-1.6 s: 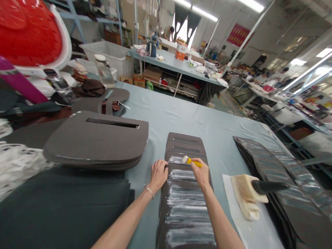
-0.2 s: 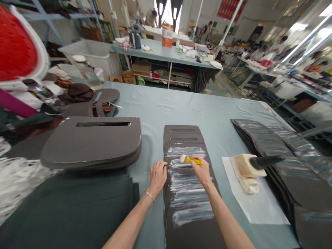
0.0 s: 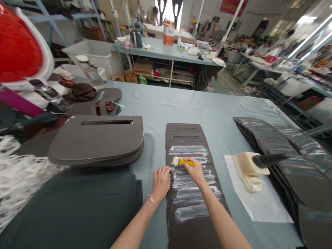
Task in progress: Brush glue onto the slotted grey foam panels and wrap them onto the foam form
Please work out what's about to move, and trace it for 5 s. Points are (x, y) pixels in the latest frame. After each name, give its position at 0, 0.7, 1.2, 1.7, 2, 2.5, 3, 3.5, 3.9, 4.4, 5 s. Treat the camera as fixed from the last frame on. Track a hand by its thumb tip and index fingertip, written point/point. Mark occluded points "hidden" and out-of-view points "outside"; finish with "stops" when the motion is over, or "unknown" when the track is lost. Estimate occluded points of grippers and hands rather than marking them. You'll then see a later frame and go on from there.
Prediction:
yellow-handled glue brush: (184, 163) (190, 166) (218, 167) (198, 167) (189, 169) (186, 181) (209, 183) (232, 188) (196, 202) (219, 209) (212, 219)
left hand: (169, 174)/(173, 170) (170, 175)/(172, 171) (171, 180)/(174, 175) (170, 181)/(174, 175) (170, 181)/(175, 176) (172, 187)/(175, 183) (174, 195)/(177, 188) (175, 196)/(177, 189) (179, 211)/(180, 203) (179, 212)/(180, 202) (177, 215)/(178, 207)
right hand: (186, 163)/(184, 162) (192, 167)/(190, 165) (220, 167)/(217, 167) (201, 168)/(198, 167) (196, 170)/(193, 168) (193, 181)/(189, 180) (211, 186)/(207, 185) (236, 189)/(232, 188) (203, 206)/(199, 203) (222, 211)/(218, 208) (214, 221)/(210, 219)

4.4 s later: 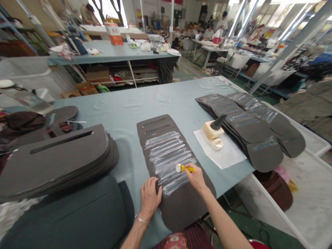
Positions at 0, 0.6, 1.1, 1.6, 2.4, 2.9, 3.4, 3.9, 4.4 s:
yellow-handled glue brush: (186, 169) (179, 177) (210, 164) (239, 150) (229, 155) (178, 192) (195, 183) (198, 180) (188, 157)
left hand: (159, 187)/(159, 179) (157, 189)/(157, 183) (161, 197)/(161, 190) (147, 203)/(147, 209) (152, 201)/(150, 200) (161, 204)/(161, 196) (161, 204)/(161, 196) (160, 204)/(160, 195) (151, 181)/(152, 179)
right hand: (187, 169)/(185, 169) (181, 177)/(178, 178) (210, 164)/(209, 164) (240, 149)/(237, 149) (226, 155)/(226, 153) (179, 194)/(177, 194) (194, 187)/(193, 186) (195, 183)/(195, 182) (187, 157)/(189, 157)

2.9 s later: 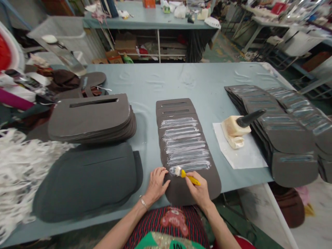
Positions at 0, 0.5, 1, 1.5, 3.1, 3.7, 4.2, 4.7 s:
yellow-handled glue brush: (187, 176) (206, 173) (210, 171) (205, 147) (266, 143) (213, 115) (186, 101) (180, 97)
left hand: (168, 181)/(169, 174) (167, 181)/(169, 174) (166, 180)/(168, 173) (163, 159)/(163, 157) unknown
right hand: (188, 179)/(185, 178) (204, 177)/(203, 176) (207, 174)/(206, 173) (204, 146)/(205, 147) (263, 137)/(260, 142) unknown

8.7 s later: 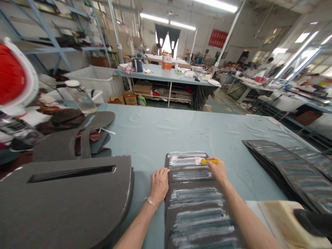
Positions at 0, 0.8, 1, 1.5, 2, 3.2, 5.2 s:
yellow-handled glue brush: (207, 161) (219, 168) (195, 172) (202, 175) (184, 185) (188, 191) (196, 169)
left hand: (167, 176)/(171, 171) (167, 182)/(171, 177) (166, 184)/(171, 180) (169, 192)/(175, 186) (171, 197)/(176, 192) (172, 202)/(177, 195) unknown
right hand: (207, 161)/(206, 160) (219, 167)/(218, 167) (200, 173)/(196, 172) (204, 176)/(201, 175) (188, 185)/(184, 185) (195, 191)/(191, 189) (200, 171)/(196, 169)

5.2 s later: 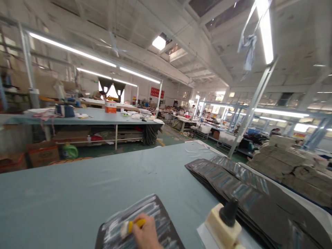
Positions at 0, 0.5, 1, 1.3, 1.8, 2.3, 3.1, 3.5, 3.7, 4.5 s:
yellow-handled glue brush: (133, 225) (156, 204) (150, 203) (135, 202) (160, 193) outside outside outside outside outside
right hand: (138, 225)/(134, 226) (156, 203)/(153, 205) (151, 200)/(148, 200) (134, 200)/(133, 200) (158, 192)/(158, 192) (188, 247)/(189, 246) outside outside outside outside

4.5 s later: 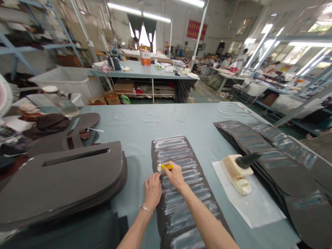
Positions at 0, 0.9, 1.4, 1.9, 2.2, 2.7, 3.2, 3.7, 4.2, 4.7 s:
yellow-handled glue brush: (165, 167) (180, 201) (214, 201) (227, 202) (204, 191) (215, 224) (240, 228) (235, 229) outside (245, 219)
left hand: (159, 180)/(162, 174) (165, 217)/(167, 210) (163, 222)/(164, 215) (167, 238)/(171, 228) (168, 221)/(170, 212) (166, 241)/(168, 234) outside/(174, 248) outside/(174, 248) outside (159, 234)/(157, 225)
right hand: (169, 166)/(167, 166) (184, 200)/(182, 199) (215, 201)/(212, 200) (224, 200)/(221, 197) (207, 191)/(205, 190) (215, 226)/(212, 220) (236, 226)/(232, 224) (235, 228)/(233, 226) outside (242, 220)/(234, 210)

